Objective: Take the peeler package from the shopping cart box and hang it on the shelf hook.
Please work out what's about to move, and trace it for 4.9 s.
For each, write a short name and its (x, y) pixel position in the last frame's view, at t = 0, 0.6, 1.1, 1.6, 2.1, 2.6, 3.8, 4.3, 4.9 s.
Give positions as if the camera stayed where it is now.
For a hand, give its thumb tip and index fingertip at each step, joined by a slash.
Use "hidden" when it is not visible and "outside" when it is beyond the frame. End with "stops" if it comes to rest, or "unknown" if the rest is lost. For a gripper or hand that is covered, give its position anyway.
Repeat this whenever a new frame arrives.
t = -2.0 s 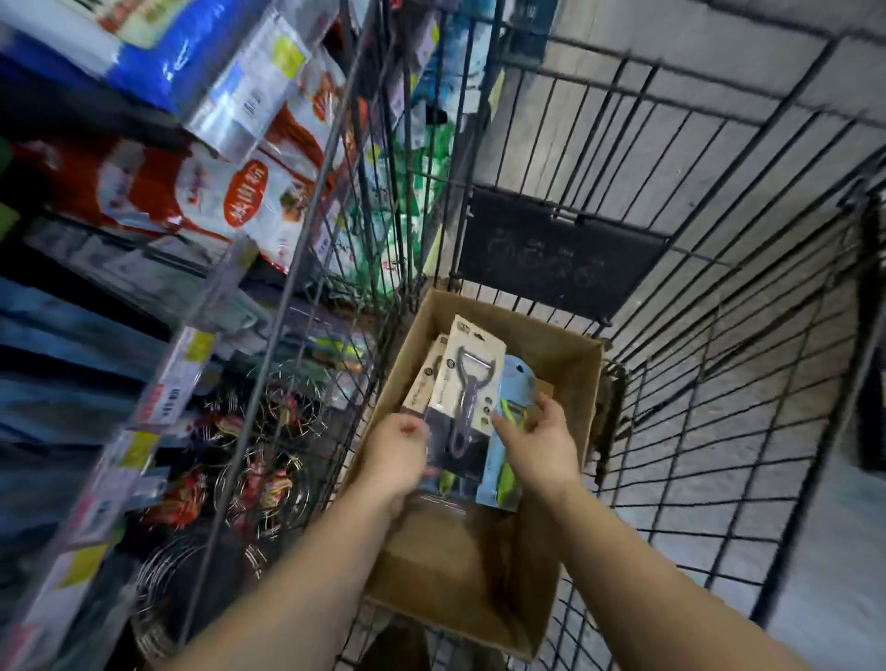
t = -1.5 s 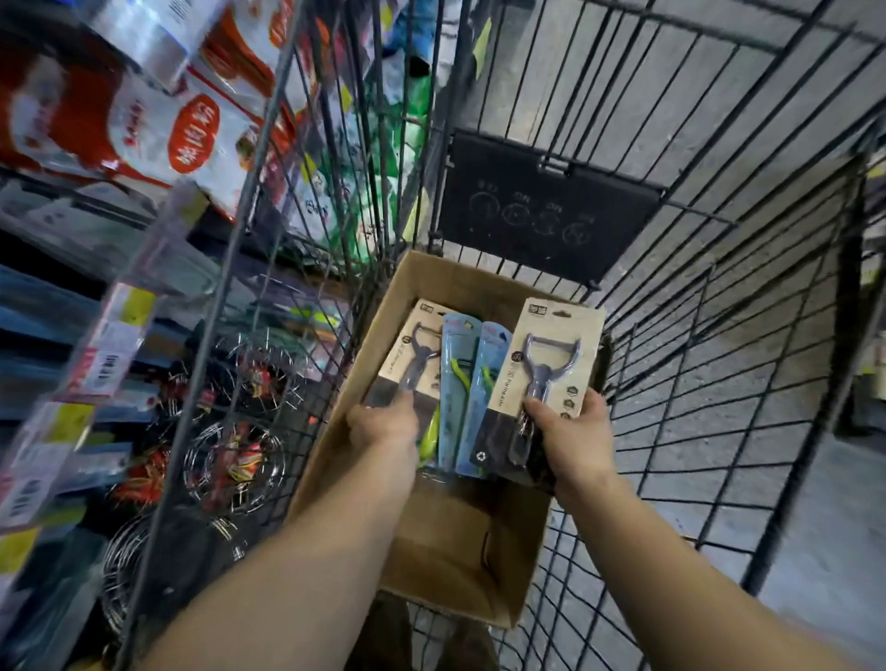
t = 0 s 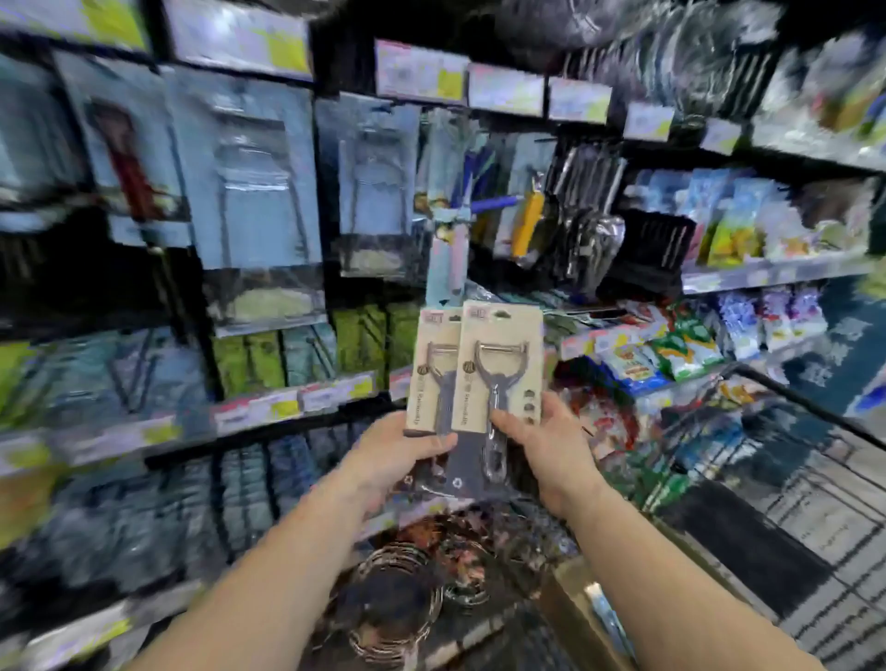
grey peeler on beige card: (497, 394) outside outside outside hidden hidden hidden hidden hidden
grey peeler on beige card: (438, 394) outside outside outside outside outside stops
left hand: (453, 446)/(454, 435) outside outside outside outside outside (729, 476)/(705, 421) (714, 533)/(701, 505) (655, 644)/(637, 636)
right hand: (490, 416)/(500, 395) outside outside outside outside outside (750, 474)/(794, 458) (762, 549)/(796, 554) (703, 605)/(724, 613)

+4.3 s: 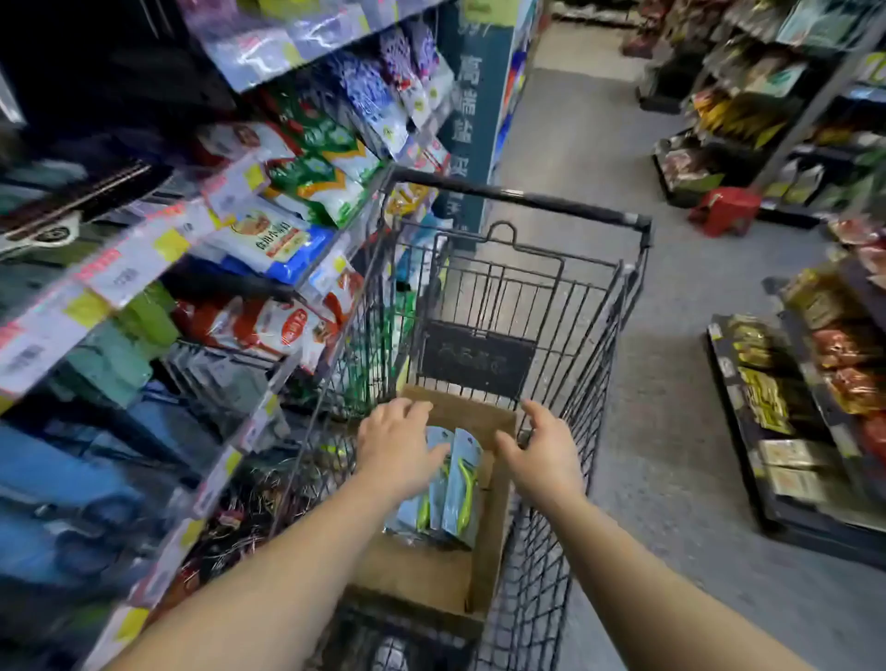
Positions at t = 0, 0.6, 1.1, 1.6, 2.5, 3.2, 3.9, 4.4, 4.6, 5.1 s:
green peeler on blue card: (464, 484) (464, 484) (494, 453) (504, 462) (322, 441) hidden hidden hidden hidden hidden
green peeler on blue card: (438, 484) (438, 484) (447, 472) (446, 487) (180, 521) hidden hidden hidden hidden hidden
left hand: (449, 437)/(425, 400) (451, 515)/(436, 516) (447, 481)/(444, 485) (432, 492)/(421, 492) (149, 589)/(159, 574) unknown
right hand: (496, 430)/(522, 401) (470, 465)/(486, 451) (484, 447)/(500, 440) (488, 455)/(512, 448) (310, 542)/(322, 509) unknown

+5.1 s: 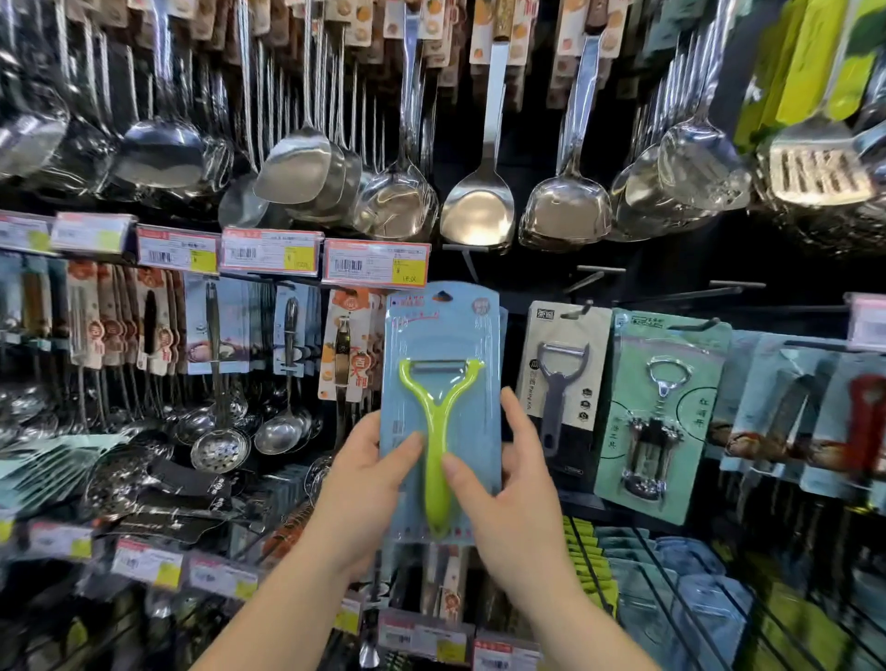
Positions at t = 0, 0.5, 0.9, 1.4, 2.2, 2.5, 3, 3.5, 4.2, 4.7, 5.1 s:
green peeler on blue card: (440, 411) (465, 402) (564, 378) stops
left hand: (415, 433)/(424, 415) (445, 413)/(450, 403) (548, 459)/(516, 427) outside unknown
right hand: (445, 460)/(509, 392) (465, 430)/(512, 376) (606, 486)/(634, 451) outside unknown

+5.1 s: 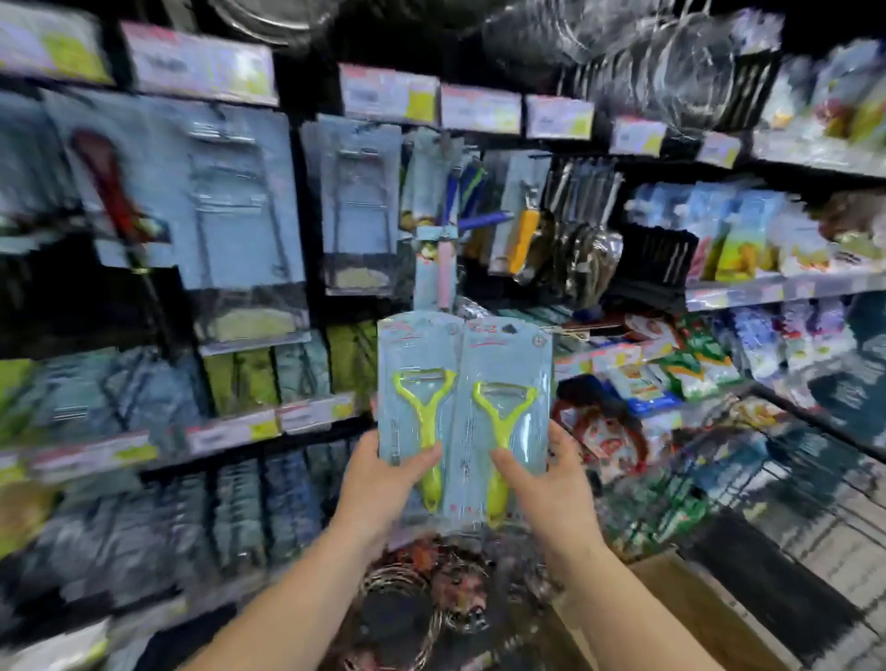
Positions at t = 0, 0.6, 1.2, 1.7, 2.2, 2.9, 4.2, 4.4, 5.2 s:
green peeler on blue card: (503, 419) outside outside outside hidden hidden hidden hidden hidden
green peeler on blue card: (419, 411) outside outside outside outside outside stops
green peeler on blue card: (624, 624) (624, 624) (624, 624) (624, 624) (624, 624) (624, 624) (624, 624) (624, 624) (653, 625)
left hand: (442, 449)/(418, 433) outside outside outside outside outside (679, 579)/(662, 541) (653, 601)/(635, 578) (652, 661)/(625, 625)
right hand: (492, 445)/(533, 416) outside outside outside outside outside (758, 594)/(796, 599) (723, 615)/(753, 622) (701, 644)/(725, 652)

